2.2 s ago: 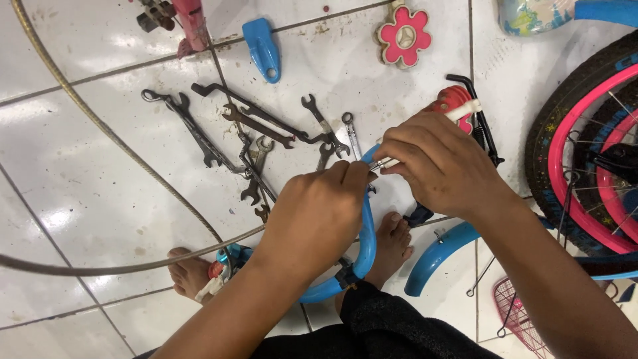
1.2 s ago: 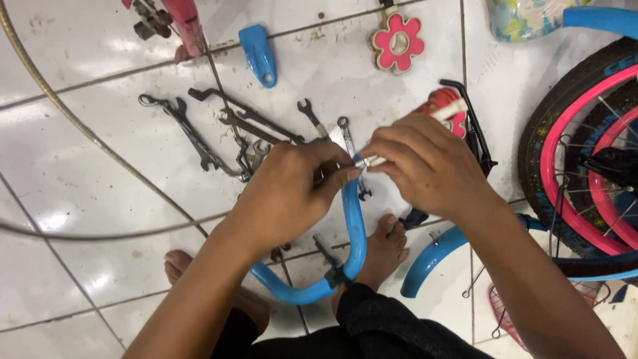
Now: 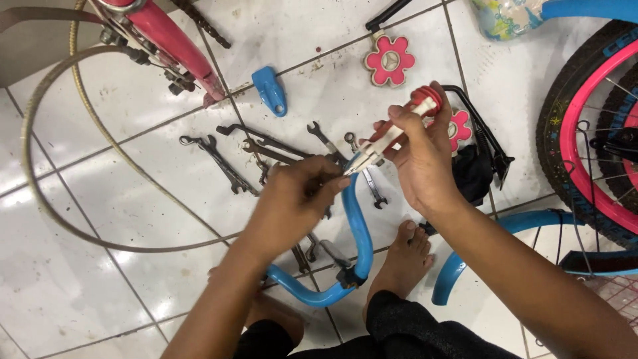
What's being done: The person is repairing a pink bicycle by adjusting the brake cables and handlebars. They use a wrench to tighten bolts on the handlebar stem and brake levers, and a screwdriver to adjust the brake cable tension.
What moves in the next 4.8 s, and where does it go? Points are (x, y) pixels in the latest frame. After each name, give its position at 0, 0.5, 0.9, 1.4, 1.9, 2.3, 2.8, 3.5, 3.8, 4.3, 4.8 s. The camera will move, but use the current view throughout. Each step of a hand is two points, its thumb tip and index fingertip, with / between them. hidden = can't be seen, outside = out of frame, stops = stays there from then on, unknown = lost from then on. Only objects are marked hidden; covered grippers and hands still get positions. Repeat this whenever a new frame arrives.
blue handlebar with red grips and brake levers: (364, 261) (301, 311) (278, 290) (274, 218) (276, 239) (284, 229) (241, 185) stops
gray looped brake cable: (35, 189) (41, 207) (50, 173) (32, 151) (39, 158) (88, 159) (77, 157) (78, 168) (77, 184) (90, 174) (80, 176)
short dark open-end wrench: (328, 145) (328, 145) (328, 145) (328, 145) (328, 145) (328, 145) (322, 143) (356, 165) (201, 126) (170, 97) (169, 84)
left hand: (349, 181)/(342, 188) (236, 217)/(238, 198) (157, 129)/(157, 109) (167, 98)/(153, 76) (185, 115)/(173, 99) (213, 194)/(221, 195) (219, 194)/(209, 209) (238, 184)/(215, 158) (167, 163)/(128, 92) (158, 129)/(142, 59) (147, 141)/(131, 66)
right hand: (395, 111)/(426, 83) (365, 85)/(421, 75) (338, 74)/(401, 70) (305, 53)/(361, 58) (330, 67)/(363, 75) (354, 71)/(387, 62) (341, 149)/(340, 148) (358, 152)/(361, 147) (210, 152)/(213, 133) (183, 117)/(193, 96) (190, 120)/(206, 113)

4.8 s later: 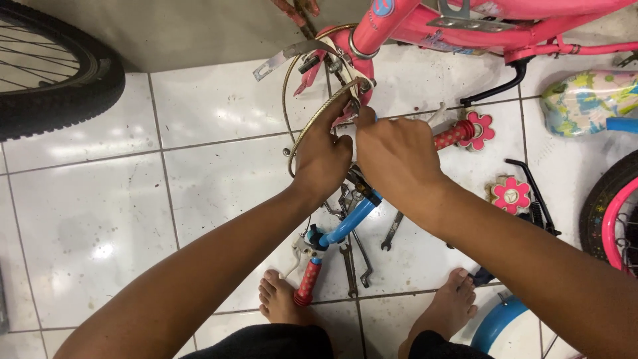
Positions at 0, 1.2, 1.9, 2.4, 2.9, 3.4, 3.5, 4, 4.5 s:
short dark open-end wrench: (359, 107) (370, 92) (370, 116) (378, 105) (379, 109) (422, 111) (462, 134) (413, 120) (392, 107)
left hand: (343, 142)/(351, 89) (343, 135)/(351, 93) (345, 136)/(352, 94) (342, 137)/(354, 92) (343, 140)/(353, 94) (369, 115)/(353, 90) (370, 119)/(356, 103) (360, 117)/(350, 98) (353, 126)/(353, 98)
right hand: (366, 135)/(376, 133) (390, 111)/(386, 116) (370, 131)/(374, 124) (370, 108)/(415, 115) (382, 122)/(394, 123) (394, 115)/(424, 122) (435, 143)/(447, 145) (399, 145)/(389, 130) (390, 143)/(386, 134)

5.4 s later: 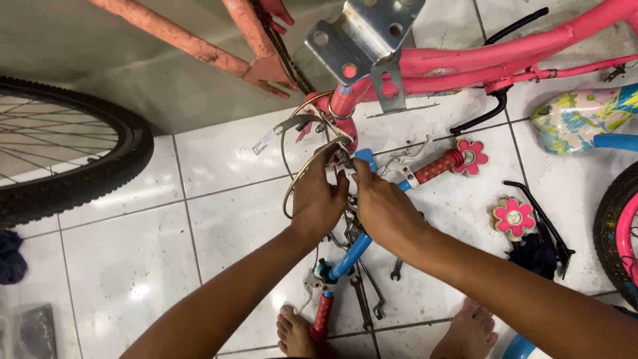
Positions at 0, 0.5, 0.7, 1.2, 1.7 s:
gray looped brake cable: (286, 199) (277, 194) (275, 192) (278, 194) (285, 194)
short dark open-end wrench: (350, 164) (367, 161) (411, 175) (415, 147) (415, 157)
left hand: (342, 174)/(335, 143) (349, 161)/(338, 147) (350, 162)/(339, 152) (345, 157)/(338, 164) (349, 152)/(341, 154)
right hand: (359, 183)/(359, 167) (401, 174)/(392, 171) (423, 178)/(419, 176) (418, 155)/(416, 147) (414, 176)/(409, 150)

